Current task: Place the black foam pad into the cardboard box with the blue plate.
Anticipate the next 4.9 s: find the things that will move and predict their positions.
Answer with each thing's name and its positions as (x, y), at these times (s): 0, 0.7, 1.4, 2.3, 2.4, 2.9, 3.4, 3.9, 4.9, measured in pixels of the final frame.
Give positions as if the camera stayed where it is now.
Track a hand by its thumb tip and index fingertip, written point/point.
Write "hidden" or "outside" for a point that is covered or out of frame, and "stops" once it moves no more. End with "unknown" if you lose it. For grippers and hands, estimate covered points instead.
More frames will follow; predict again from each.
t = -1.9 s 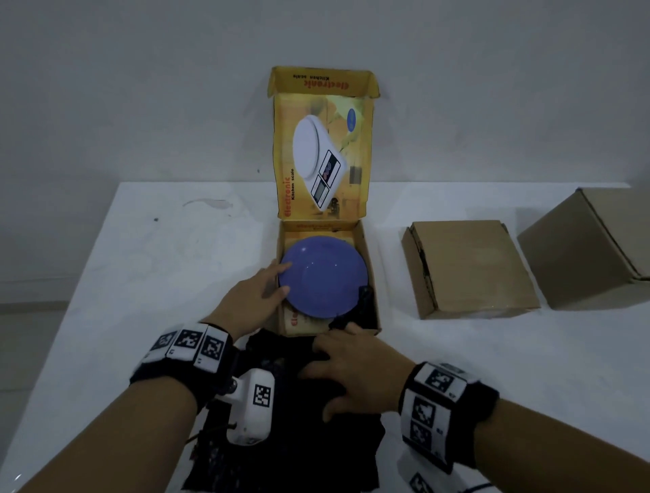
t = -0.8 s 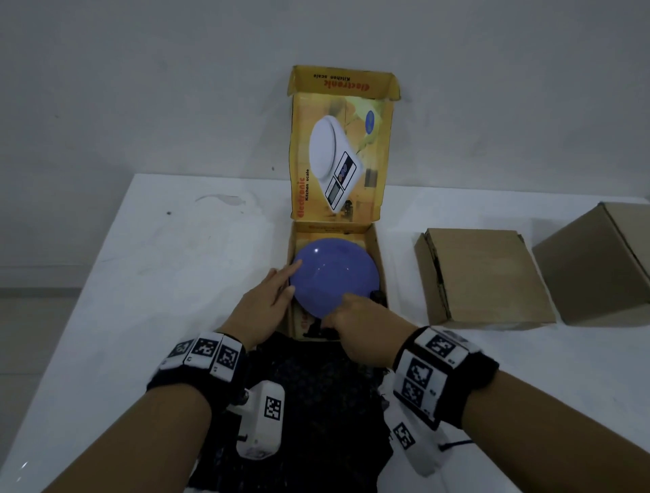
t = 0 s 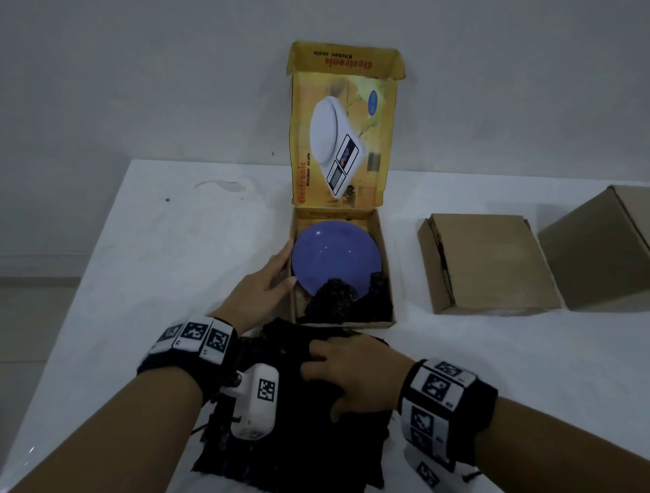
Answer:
small black foam scrap: (338, 303) (338, 303) (338, 303) (338, 303) (338, 303) (347, 313) (360, 311) stops
small black foam scrap: (310, 351) (322, 301) (305, 304) (315, 308) stops
small black foam scrap: hidden hidden hidden hidden hidden hidden (338, 355) (390, 234) (362, 209)
left hand: (299, 275)/(293, 237) (298, 275)/(293, 237) (304, 267)/(295, 237) (309, 302)/(297, 234) (308, 299)/(297, 236) (333, 306)/(300, 233) (317, 293)/(296, 236) (314, 286)/(295, 237) (317, 279)/(299, 237)
right hand: (333, 416)/(310, 377) (347, 298)/(350, 303) (318, 311)/(306, 292) (356, 293)/(338, 277) (370, 290)/(370, 280) (354, 308)/(367, 307) (352, 385)/(351, 378) (402, 248)/(388, 226) (360, 232)/(359, 224)

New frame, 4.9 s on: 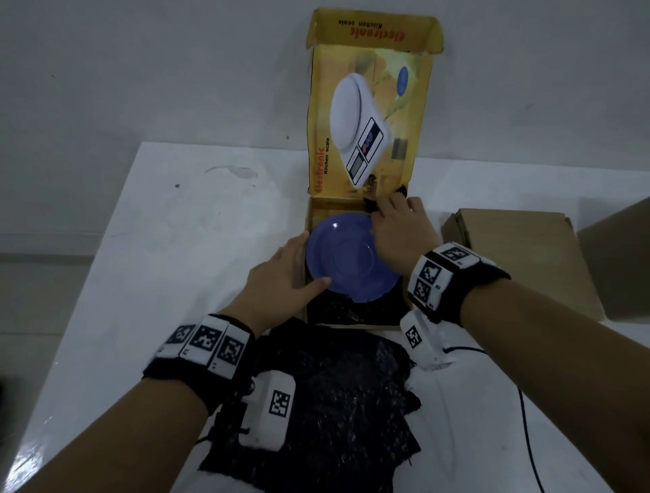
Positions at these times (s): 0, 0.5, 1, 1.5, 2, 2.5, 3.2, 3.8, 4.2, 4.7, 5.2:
small black foam scrap: hidden (360, 356) (321, 238) (327, 223) (334, 222) (332, 212) (332, 211) (321, 212) stops
small black foam scrap: hidden hidden hidden hidden hidden hidden hidden (322, 356) (409, 188) (359, 188) (356, 194)
left hand: (331, 279)/(313, 231) (359, 391)/(357, 374) (317, 226)/(335, 213) (317, 215)/(323, 199) (314, 222)/(331, 214) (316, 215)/(317, 217) (320, 226)/(327, 201) (311, 254)/(308, 215) (315, 245)/(310, 210) (310, 242)/(308, 208) (313, 255)/(307, 209)
right hand: (379, 226)/(378, 217) (375, 247)/(370, 214) (389, 235)/(378, 210) (390, 237)/(379, 203) (392, 305)/(389, 214) (381, 293)/(372, 209) (382, 284)/(381, 209) (346, 399)/(341, 392) (413, 215)/(420, 199) (354, 236)/(337, 210) (363, 232)/(342, 204)

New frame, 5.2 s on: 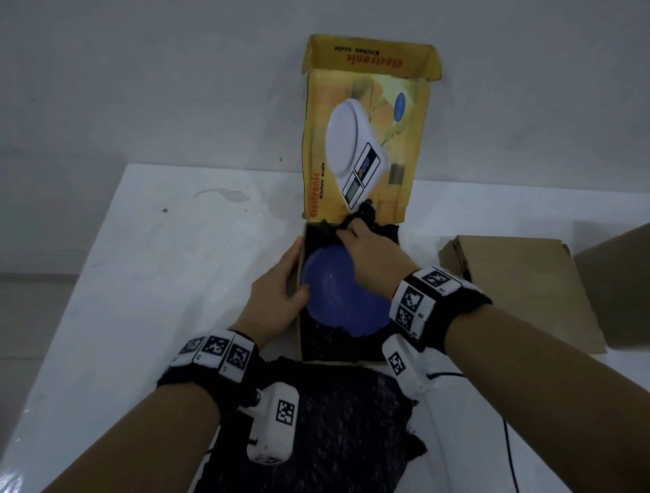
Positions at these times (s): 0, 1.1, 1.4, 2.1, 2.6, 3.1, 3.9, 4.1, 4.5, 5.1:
small black foam scrap: (352, 219) (341, 228) (353, 230) (353, 230) (353, 230) (353, 230) (353, 230) hidden hidden hidden
black bubble-textured foam sheet: (330, 427) (330, 427) (321, 432) (362, 286) (339, 292) (339, 295) (347, 282) hidden hidden hidden
ragged black foam sheet: hidden hidden hidden (314, 436) (314, 436) (314, 436) (338, 377) (356, 282) (346, 289) (349, 293)
left hand: (309, 285)/(302, 236) (317, 281)/(302, 237) (297, 284)/(302, 253) (291, 281)/(299, 262) (304, 296)/(302, 261) (306, 297)/(302, 262) (293, 293)/(299, 274) (284, 281)/(301, 273) (308, 304)/(311, 285) (316, 297)/(304, 240)
right hand: (361, 259)/(338, 230) (363, 261)/(344, 240) (333, 402)/(329, 389) (391, 269)/(394, 264) (321, 315)/(327, 266) (330, 303)/(338, 270) (366, 344)/(367, 346) (407, 271)/(412, 281) (332, 300)/(345, 246) (341, 292)/(353, 255)

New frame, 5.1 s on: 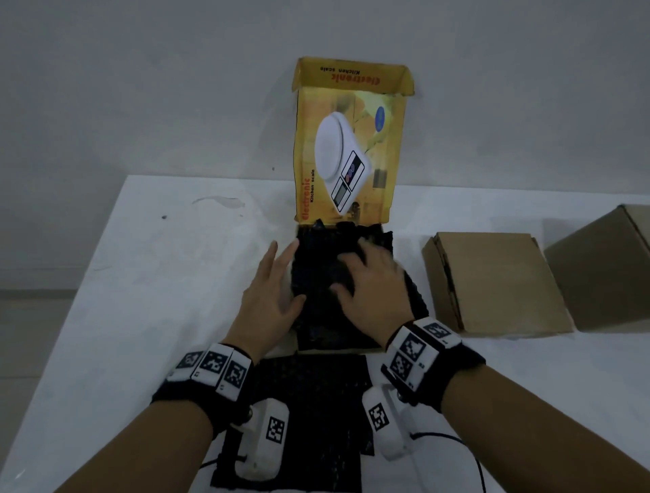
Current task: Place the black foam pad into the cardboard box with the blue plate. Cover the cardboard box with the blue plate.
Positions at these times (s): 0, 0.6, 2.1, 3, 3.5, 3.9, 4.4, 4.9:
cardboard box with yellow printed lid interior: (343, 241) (343, 241) (343, 241) (343, 241) (343, 241) (343, 241) (343, 239) (345, 265)
rectangular black foam pad: (308, 420) (308, 420) (301, 428) (341, 281) (337, 288) stops
left hand: (307, 292)/(295, 239) (307, 291)/(303, 245) (275, 279)/(271, 246) (294, 280)/(293, 245) (300, 262)/(301, 234) (299, 214)/(288, 174) (293, 189)/(304, 181) (305, 225)/(311, 213)
right hand: (330, 286)/(340, 252) (340, 279)/(352, 268) (317, 387)/(300, 355) (323, 313)/(338, 237) (315, 334)/(321, 263) (315, 335)/(321, 263) (386, 229)/(412, 196) (395, 217)/(389, 226)

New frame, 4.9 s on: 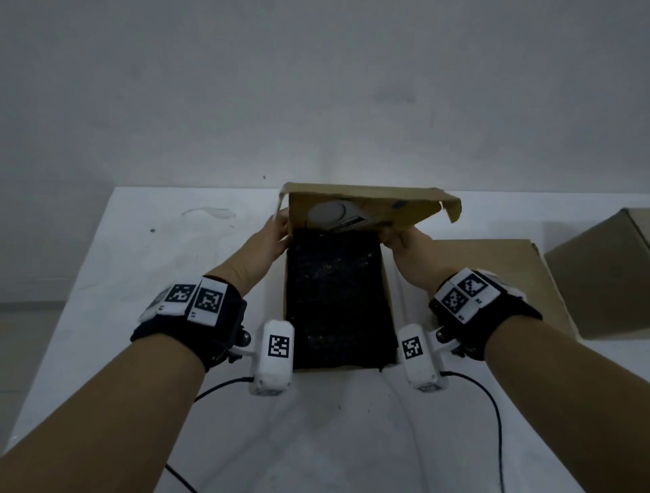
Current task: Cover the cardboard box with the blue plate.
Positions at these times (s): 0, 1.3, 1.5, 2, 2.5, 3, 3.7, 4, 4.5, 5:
cardboard box with yellow printed lid interior: (340, 276) (339, 312) (339, 312) (339, 311) (339, 314) (338, 314) (337, 311) (338, 309) (340, 304) (341, 303)
left hand: (297, 237)/(304, 224) (314, 311)/(295, 261) (313, 306)/(295, 260) (309, 309)/(296, 262) (312, 318)/(295, 267) (343, 336)/(311, 262) (341, 335)/(312, 260) (342, 335)/(312, 260) (287, 301)/(276, 289) (285, 370)/(290, 374)
right hand: (390, 226)/(385, 235) (385, 314)/(393, 317) (387, 324)/(394, 326) (385, 330)/(391, 317) (386, 338)/(397, 333) (389, 362)/(395, 376) (393, 381)/(402, 371) (391, 373)/(404, 355) (346, 371)/(340, 303) (344, 370)/(339, 306)

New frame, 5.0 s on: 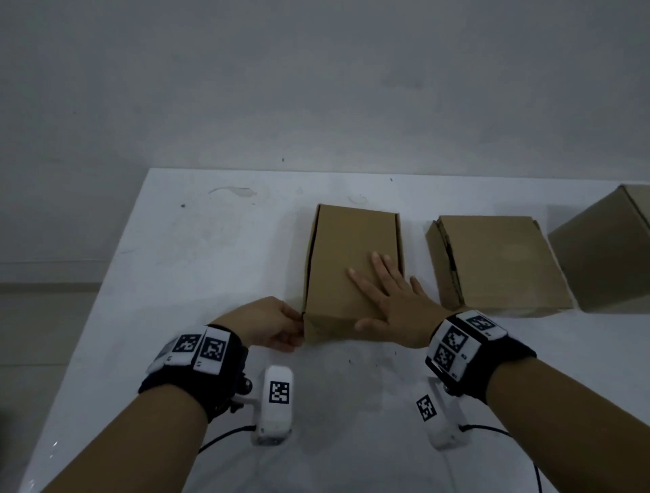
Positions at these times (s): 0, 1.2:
left hand: (301, 327)/(306, 330) (314, 321)/(320, 252)

